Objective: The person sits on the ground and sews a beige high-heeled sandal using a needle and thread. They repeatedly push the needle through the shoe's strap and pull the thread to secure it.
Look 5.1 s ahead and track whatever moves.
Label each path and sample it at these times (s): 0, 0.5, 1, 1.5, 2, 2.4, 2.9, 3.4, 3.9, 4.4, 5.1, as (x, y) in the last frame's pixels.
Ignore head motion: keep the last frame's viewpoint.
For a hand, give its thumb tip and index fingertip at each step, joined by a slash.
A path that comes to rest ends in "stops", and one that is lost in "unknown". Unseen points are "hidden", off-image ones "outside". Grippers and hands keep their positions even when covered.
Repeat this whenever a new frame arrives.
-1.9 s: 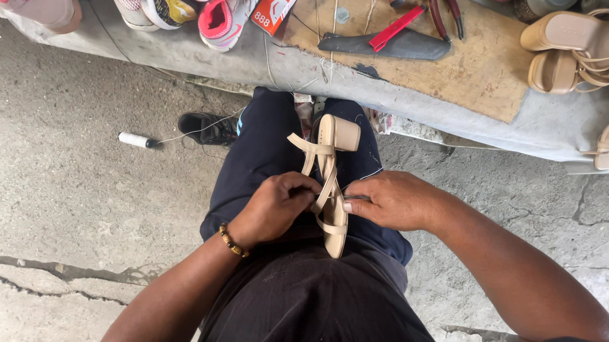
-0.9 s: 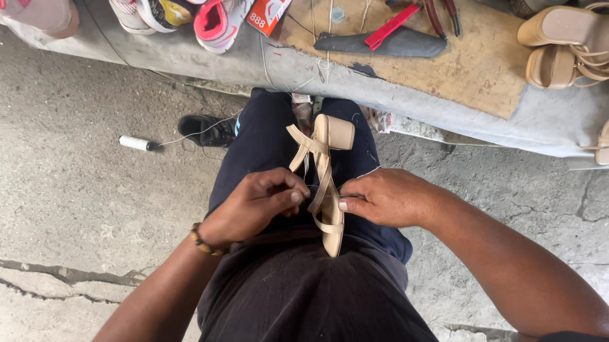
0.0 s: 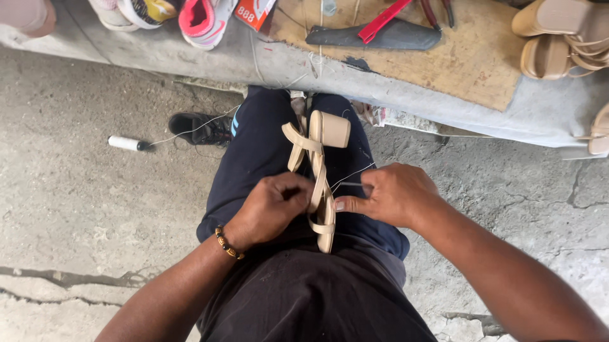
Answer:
sewing awl needle: (360, 185) (354, 190) (343, 190) (350, 196) (484, 226) (343, 187) (339, 193) (333, 193) (381, 165) (379, 178) (357, 219)
white sewing thread: (343, 181) (336, 190) (330, 191) (334, 195) (368, 179) (331, 186) (330, 191) (325, 195) (340, 174) (352, 180) (348, 186)
left hand: (311, 196)/(319, 193) (320, 217)/(312, 154) (279, 195)/(281, 170) (280, 194)/(282, 171) (280, 196)/(272, 199) (277, 193)/(253, 212) (291, 199)/(300, 191) (278, 190)/(268, 197) (309, 214)/(311, 201) (328, 231)/(332, 221) (315, 224)/(304, 210)
right hand: (334, 204)/(376, 204) (356, 190)/(342, 207) (351, 196)/(342, 189) (360, 201)/(350, 194) (570, 212)/(527, 155) (336, 199)/(336, 182) (312, 206)/(331, 187) (310, 205)/(338, 211) (370, 179)/(362, 165) (378, 191)/(371, 173) (361, 237)/(348, 210)

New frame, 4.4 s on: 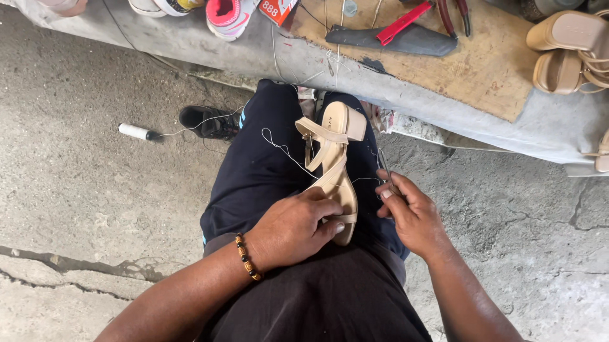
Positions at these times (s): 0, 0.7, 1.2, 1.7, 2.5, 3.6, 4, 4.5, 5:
beige high-heeled sandal: (335, 171) (321, 176) (322, 172) (323, 172) (336, 172) (330, 166) (325, 161) (331, 185) (325, 184)
sewing awl needle: (388, 179) (365, 216) (358, 213) (359, 214) (357, 213) (349, 210) (351, 203) (365, 204) (358, 199)
white sewing thread: (362, 180) (358, 184) (358, 184) (358, 184) (358, 184) (358, 184) (358, 184) (360, 187) (340, 194)
left hand: (336, 225)/(340, 217) (323, 217)/(313, 203) (321, 209)/(315, 198) (323, 209)/(318, 200) (339, 222)/(328, 208) (334, 217)/(325, 206) (334, 210)/(320, 198) (326, 204)/(321, 206) (315, 207)/(313, 206)
right hand: (387, 192)/(381, 174) (368, 233)/(356, 207) (364, 225)/(348, 202) (369, 225)/(349, 202) (383, 226)/(354, 209) (371, 223)/(340, 204) (365, 210)/(338, 200) (378, 212)/(359, 203) (368, 201)/(354, 194)

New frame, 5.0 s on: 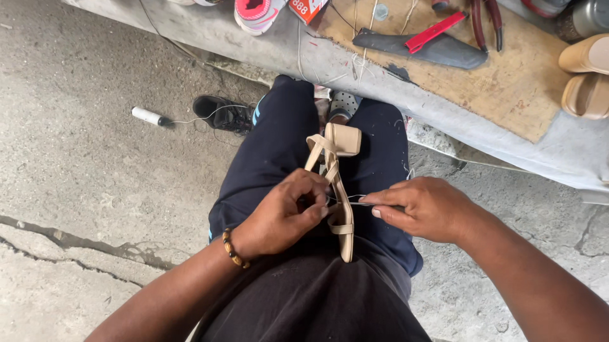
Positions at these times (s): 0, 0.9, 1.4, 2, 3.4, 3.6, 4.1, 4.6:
sewing awl needle: (367, 204) (364, 202) (353, 199) (358, 199) (359, 200) (358, 201) (513, 233) (360, 196)
white sewing thread: (350, 198) (354, 194) (352, 193) (354, 194) (347, 197) (346, 199) (383, 181) (344, 198)
left hand: (325, 208)/(323, 208) (334, 207)/(331, 206) (334, 209)/(329, 192) (329, 210)/(334, 196) (313, 203)/(317, 187) (313, 199)/(317, 185) (308, 201)/(301, 200) (325, 197)/(328, 189)
right hand: (378, 208)/(363, 199) (376, 202)/(367, 210) (366, 207)/(354, 192) (343, 206)/(375, 215) (370, 203)/(362, 197) (368, 205)/(362, 200) (581, 210)/(588, 160) (354, 207)/(361, 220)

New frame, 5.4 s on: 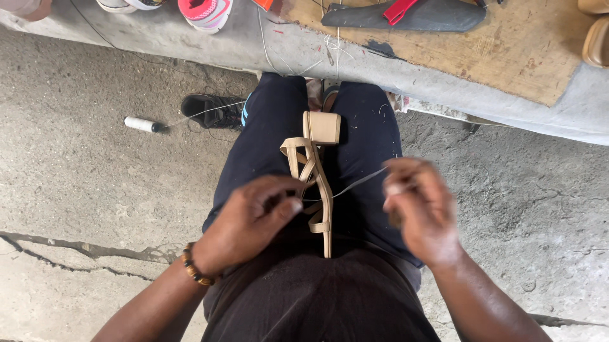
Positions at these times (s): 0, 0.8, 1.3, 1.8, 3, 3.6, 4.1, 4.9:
beige high-heeled sandal: (320, 181) (321, 180) (321, 182) (320, 180) (312, 173) (318, 167) (318, 182) (325, 186)
sewing awl needle: (395, 204) (358, 222) (359, 224) (356, 213) (340, 214) (351, 204) stops
left hand: (294, 203)/(307, 184) (318, 217)/(313, 209) (317, 219)/(317, 210) (335, 225)/(320, 213) (325, 222)/(306, 207) (333, 215)/(316, 201) (317, 210)/(308, 203) (316, 219)/(321, 211)
right hand: (394, 185)/(387, 173) (368, 236)/(349, 211) (369, 238)/(348, 212) (385, 223)/(355, 209) (366, 224)/(334, 210) (369, 211)/(341, 200) (360, 212)/(333, 199) (344, 211)/(348, 217)

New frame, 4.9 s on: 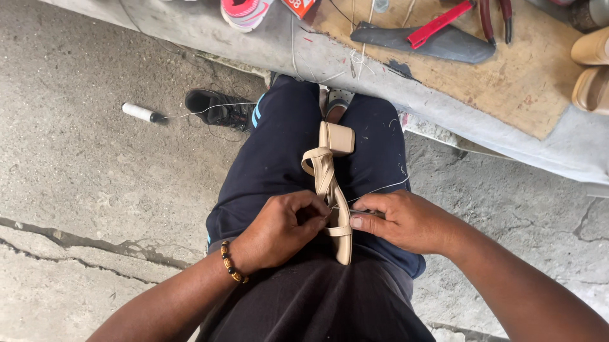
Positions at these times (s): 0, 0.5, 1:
sewing awl needle: (362, 212) (376, 211) (385, 217)
white sewing thread: (362, 197) (369, 195) (356, 209)
left hand: (323, 221)/(328, 214) (335, 217)/(343, 212) (340, 238)/(331, 195)
right hand: (352, 216)/(354, 222) (354, 221)/(395, 234) (389, 217)/(369, 236)

